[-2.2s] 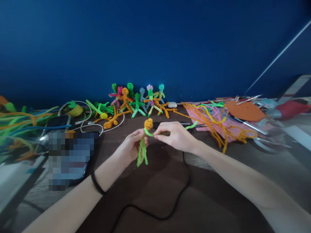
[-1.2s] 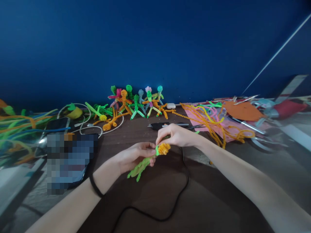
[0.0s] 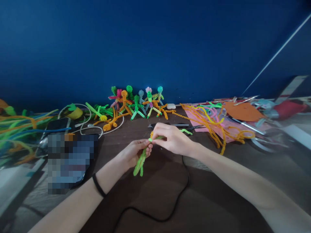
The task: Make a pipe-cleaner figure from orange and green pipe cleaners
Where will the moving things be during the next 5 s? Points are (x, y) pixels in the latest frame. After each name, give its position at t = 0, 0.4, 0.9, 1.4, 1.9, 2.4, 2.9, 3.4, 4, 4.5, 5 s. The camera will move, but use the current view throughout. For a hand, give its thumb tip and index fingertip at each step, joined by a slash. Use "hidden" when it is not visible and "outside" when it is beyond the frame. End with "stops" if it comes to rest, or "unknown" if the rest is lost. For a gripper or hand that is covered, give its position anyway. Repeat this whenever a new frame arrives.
green pipe-cleaner figure with orange head: (145, 150) (145, 143) (143, 141) (150, 149) (153, 157) (146, 147) (145, 143) (144, 142) (152, 159) (157, 168) (147, 158)
left hand: (151, 143)/(152, 144) (146, 136)/(147, 136) (146, 134)/(145, 135) (155, 147)/(158, 146) (159, 157)/(158, 159) (152, 142)/(151, 148) (149, 135)/(149, 141) (147, 135)/(146, 141) (159, 156)/(160, 162) (166, 165)/(166, 174) (156, 151)/(156, 154)
right hand: (154, 140)/(154, 143) (152, 140)/(152, 142) (153, 138)/(153, 140) (158, 145)/(158, 145) (160, 144)/(157, 145) (154, 143)/(154, 146) (153, 141)/(152, 144) (154, 139)/(155, 141) (161, 150)/(160, 149) (159, 157)/(159, 156) (154, 147)/(156, 150)

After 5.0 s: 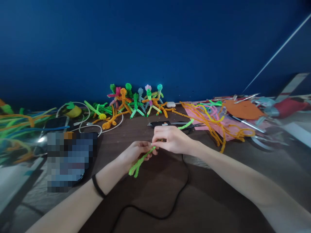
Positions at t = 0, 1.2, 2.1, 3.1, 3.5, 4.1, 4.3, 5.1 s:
green pipe-cleaner figure with orange head: (146, 155) (143, 141) (144, 141) (147, 136) (143, 141) (144, 140) (144, 140) (145, 142)
left hand: (155, 148)/(156, 151) (148, 133)/(146, 137) (146, 133)/(149, 140) (151, 132)/(149, 135) (146, 133)/(145, 133) (142, 132)/(148, 133) (146, 132)/(149, 131) (148, 134)/(152, 132)
right hand: (153, 144)/(155, 148) (149, 140)/(155, 142) (150, 141)/(160, 142) (148, 143)/(155, 147) (150, 138)/(153, 141) (149, 137)/(151, 138) (149, 138)/(154, 140) (152, 138)/(155, 139)

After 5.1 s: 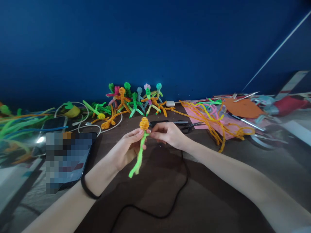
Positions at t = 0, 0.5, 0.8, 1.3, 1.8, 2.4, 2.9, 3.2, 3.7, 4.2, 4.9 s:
green pipe-cleaner figure with orange head: (142, 142) (144, 141) (144, 138) (148, 133) (147, 137) (148, 133) (144, 139) stops
left hand: (145, 133)/(149, 132) (148, 133)/(146, 134) (146, 131)/(147, 133) (145, 136)/(151, 132) (149, 136)/(147, 129) (150, 138)/(148, 138) (147, 131)/(146, 132) (147, 131)/(144, 133) (147, 132)/(149, 133) (149, 132)/(148, 132) (145, 133)/(148, 130)

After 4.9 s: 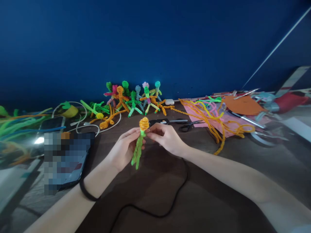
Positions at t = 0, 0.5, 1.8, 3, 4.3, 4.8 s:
left hand: (141, 133)/(144, 130) (141, 131)/(146, 130) (145, 136)/(145, 132) (141, 131)/(142, 132) (143, 135)/(138, 140) (143, 132)/(144, 134)

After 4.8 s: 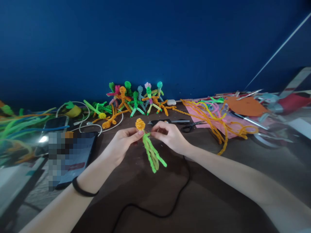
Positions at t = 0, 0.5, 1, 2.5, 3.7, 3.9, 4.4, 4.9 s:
green pipe-cleaner figure with orange head: (147, 142) (147, 142) (145, 138) (145, 139) (147, 140) (147, 141) (150, 142) (152, 136)
left hand: (146, 132)/(148, 134) (145, 132)/(150, 129) (148, 132)/(145, 134) (147, 131)/(146, 134) (141, 129)/(146, 128) (149, 132)/(145, 134) (147, 136)/(148, 134) (146, 133)/(145, 131)

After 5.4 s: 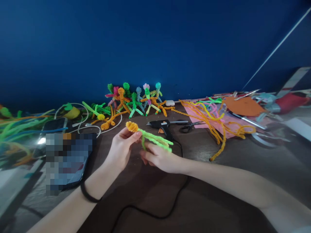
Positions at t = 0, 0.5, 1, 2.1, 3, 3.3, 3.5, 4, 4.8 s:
green pipe-cleaner figure with orange head: (147, 135) (147, 140) (151, 142) (146, 137) (154, 144) (154, 140) (150, 138) (144, 137) (151, 145)
left hand: (143, 133)/(138, 132) (145, 137)/(144, 135) (147, 139)/(146, 136) (145, 136)/(143, 134) (149, 143)/(147, 138) (149, 140)/(145, 137) (145, 136)/(141, 134) (144, 136)/(141, 132) (146, 141)/(145, 135)
right hand: (140, 154)/(144, 159) (149, 139)/(148, 145) (152, 132)/(154, 139) (147, 145)/(150, 153) (149, 133)/(153, 138) (144, 137)/(148, 149) (142, 144)/(144, 154) (144, 145)/(145, 154) (150, 132)/(155, 139)

